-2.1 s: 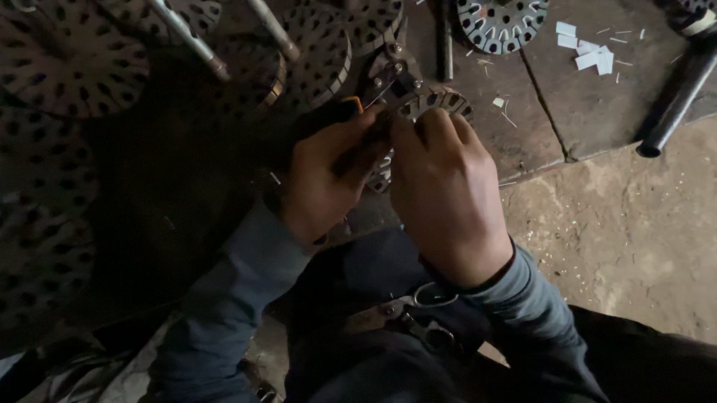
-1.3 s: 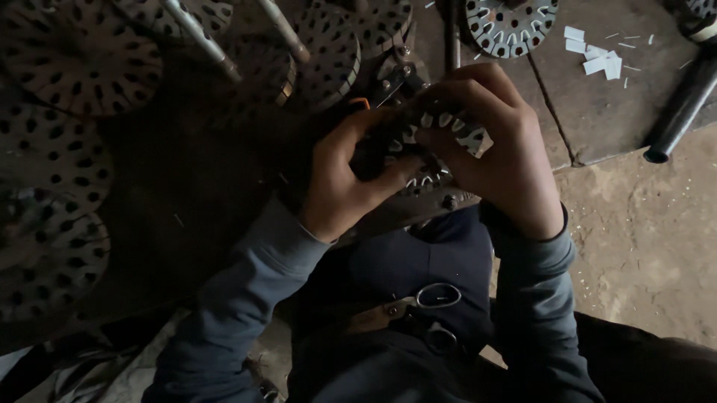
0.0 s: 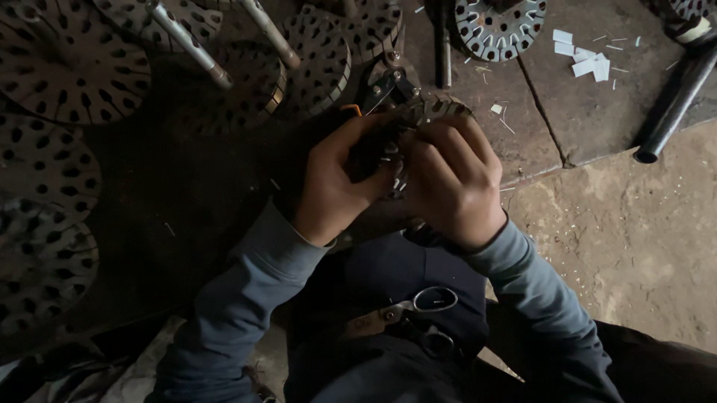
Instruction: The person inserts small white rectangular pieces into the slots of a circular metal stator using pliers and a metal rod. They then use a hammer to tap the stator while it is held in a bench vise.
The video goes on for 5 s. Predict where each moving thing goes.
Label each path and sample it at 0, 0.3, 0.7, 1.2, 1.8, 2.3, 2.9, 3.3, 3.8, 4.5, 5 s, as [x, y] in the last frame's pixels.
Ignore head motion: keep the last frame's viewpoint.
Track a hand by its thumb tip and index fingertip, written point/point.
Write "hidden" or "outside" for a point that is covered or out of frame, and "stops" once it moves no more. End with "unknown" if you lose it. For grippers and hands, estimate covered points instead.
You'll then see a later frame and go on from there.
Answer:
large metal scissors: [389, 316] [389, 316] [389, 316] [389, 316] [389, 316] [389, 316] [389, 316] [389, 316] [386, 306] [389, 286] [368, 285]
small white rectangular piece: hidden hidden hidden hidden hidden hidden hidden [403, 251] [357, 237] [300, 216] [332, 233]
left hand: [395, 166]/[396, 118] [396, 168]/[398, 119] [399, 168]/[396, 118] [400, 169]/[403, 122] [405, 147]/[401, 130] [409, 143]/[403, 120] [424, 201]/[417, 176] [399, 255]/[399, 245] [350, 242]/[351, 229] [296, 227]/[289, 214] [323, 245]/[319, 229]
right hand: [414, 153]/[411, 138] [411, 152]/[409, 141] [424, 147]/[414, 143] [418, 148]/[412, 143] [423, 137]/[432, 94] [566, 64]/[585, 51] [532, 211]/[549, 172] [428, 325]/[423, 300] [418, 329]/[422, 282] [411, 344]/[406, 274] [351, 321]/[362, 289]

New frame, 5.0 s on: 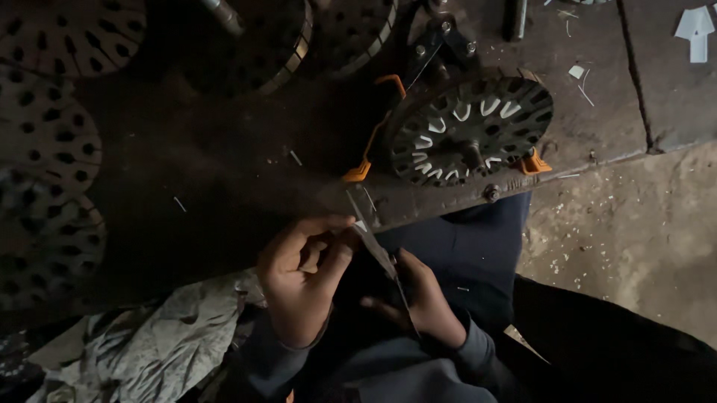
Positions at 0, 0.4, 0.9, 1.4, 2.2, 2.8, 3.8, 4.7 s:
slotted round metal stator with shaft: [470, 130] [470, 130] [470, 130] [470, 130] [470, 130] [399, 102] [450, 164] [438, 165]
large metal scissors: [392, 271] [393, 269] [396, 257] [414, 294] stops
small white rectangular piece: [360, 225] [364, 231] [363, 224] [439, 258] [445, 258] [470, 161] [465, 173] hidden
left hand: [349, 237]/[346, 220] [358, 240]/[353, 230] [356, 240]/[353, 230] [424, 258]/[428, 246] [444, 263]/[424, 257] [436, 89]/[397, 17] [456, 195]/[451, 159] [463, 183]/[466, 139]
right hand: [371, 303]/[385, 269] [370, 281]/[380, 270] [394, 271]/[394, 252] [449, 285]/[448, 261] [465, 273]/[463, 248] [471, 175]/[487, 165] [483, 179]/[495, 163] [487, 166]/[524, 145]

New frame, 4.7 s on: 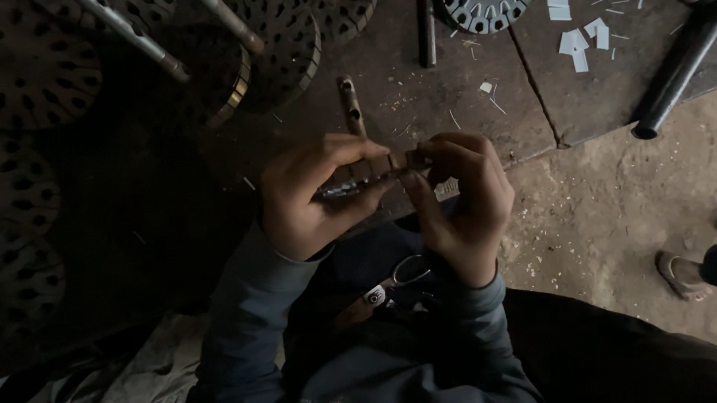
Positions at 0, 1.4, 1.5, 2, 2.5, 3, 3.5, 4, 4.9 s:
slotted round metal stator with shaft: [375, 175] [380, 128] [379, 127] [384, 127] [382, 126] [382, 127] [382, 125] [380, 130] [380, 130]
thin metal rod: [429, 27] [455, 43] [469, 66] [465, 245] [405, 231] [322, 175] [315, 173] stops
small white rectangular piece: [580, 60] [580, 60] [580, 60] [580, 60] [580, 60] [580, 60] hidden hidden [317, 263]
left hand: [387, 183]/[377, 145] [352, 137]/[345, 92] [354, 137]/[344, 87] [347, 140]/[348, 81] [348, 147]/[342, 96] [357, 147]/[344, 100] [362, 145]/[342, 95] [358, 187]/[356, 163] [301, 277]/[301, 265]
right hand: [407, 168]/[429, 145] [464, 69]/[481, 72] [508, 103]/[500, 111] [558, 243]/[538, 233] [464, 259]/[456, 243] [375, 211]/[384, 212] [568, 82]/[576, 83] [521, 187]/[522, 185] [409, 318]/[406, 268]

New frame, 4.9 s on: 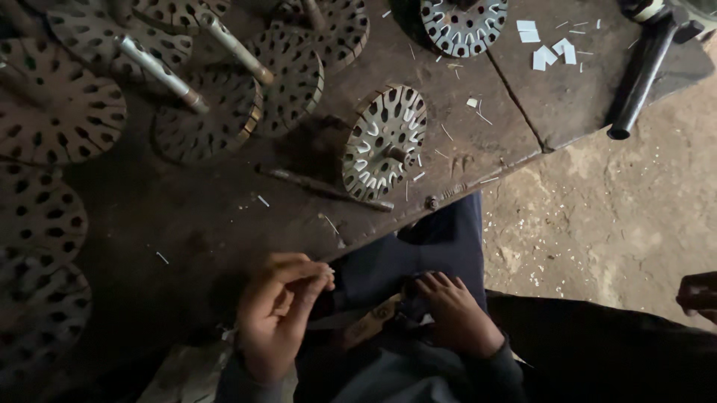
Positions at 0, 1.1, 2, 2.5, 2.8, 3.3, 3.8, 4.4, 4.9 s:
slotted round metal stator with shaft: [384, 143] [384, 143] [384, 143] [384, 143] [384, 143] [384, 143] [380, 143] [381, 143] [371, 150]
large metal scissors: [382, 312] [368, 281] [373, 281] [391, 314] stops
small white rectangular piece: [330, 275] [331, 250] [328, 239] [404, 274] [414, 272] [399, 272] [393, 113] [377, 126] [381, 129]
left hand: [321, 280]/[321, 269] [323, 257]/[317, 240] [325, 249]/[320, 241] [395, 278]/[390, 267] [407, 278]/[406, 269] [391, 270]/[385, 272] [367, 130]/[350, 91] [358, 140]/[357, 102] [371, 148]/[353, 108]
right hand: [421, 327]/[414, 277] [352, 328]/[361, 284] [363, 307]/[365, 302] [422, 309]/[423, 286] [427, 277]/[425, 272] [400, 293]/[405, 268] [401, 123]/[419, 122] [387, 128]/[393, 118] [384, 142]/[397, 87]

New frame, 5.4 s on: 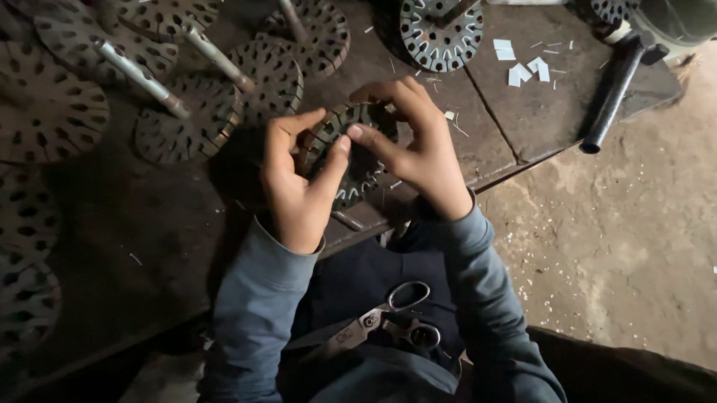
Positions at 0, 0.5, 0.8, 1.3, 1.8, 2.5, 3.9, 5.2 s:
large metal scissors: [370, 320] [370, 320] [370, 320] [370, 320] [370, 320] [370, 320] [333, 298] [344, 297]
small white rectangular piece: [514, 77] [514, 77] [514, 77] [514, 77] [453, 183] [340, 290] [285, 258] [308, 250]
left hand: [344, 144]/[319, 115] [347, 143]/[320, 116] [346, 142]/[321, 115] [336, 146]/[312, 122] [340, 200]/[324, 189] [334, 294]/[339, 283] [280, 273]/[273, 261] [299, 259]/[297, 247]
right hand: [354, 135]/[362, 97] [374, 290]/[385, 261] [377, 283]/[390, 260] [507, 71]/[536, 78] [481, 204]/[470, 185] [409, 353]/[393, 319] [333, 351]/[339, 301] [337, 315]/[345, 307]

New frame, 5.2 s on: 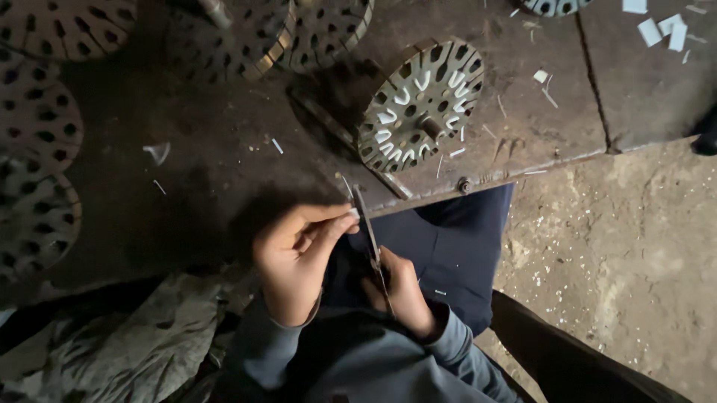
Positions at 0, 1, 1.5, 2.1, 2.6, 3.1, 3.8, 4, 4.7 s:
slotted round metal stator with shaft: [421, 106] [421, 106] [421, 106] [421, 106] [421, 112] [439, 128] [439, 159] [436, 183] [437, 207]
large metal scissors: [376, 263] [408, 305] stops
small white rectangular piece: [354, 213] [438, 255] [421, 245] [419, 207] [441, 101] [454, 135] hidden hidden hidden
left hand: [343, 221]/[343, 207] [429, 262]/[430, 254] [416, 254]/[408, 259] [400, 199]/[388, 205] [438, 74]/[459, 52] [453, 123]/[472, 97] [466, 175]/[485, 141] [477, 202]/[498, 161] [467, 171]/[475, 161]
right hand: [363, 278]/[373, 272] [440, 266]/[442, 257] [427, 254]/[426, 248] [437, 212]/[448, 204] [467, 103]/[477, 89] [470, 144]/[489, 146] [486, 178]/[521, 147] [482, 193]/[522, 166] [482, 213]/[527, 202]

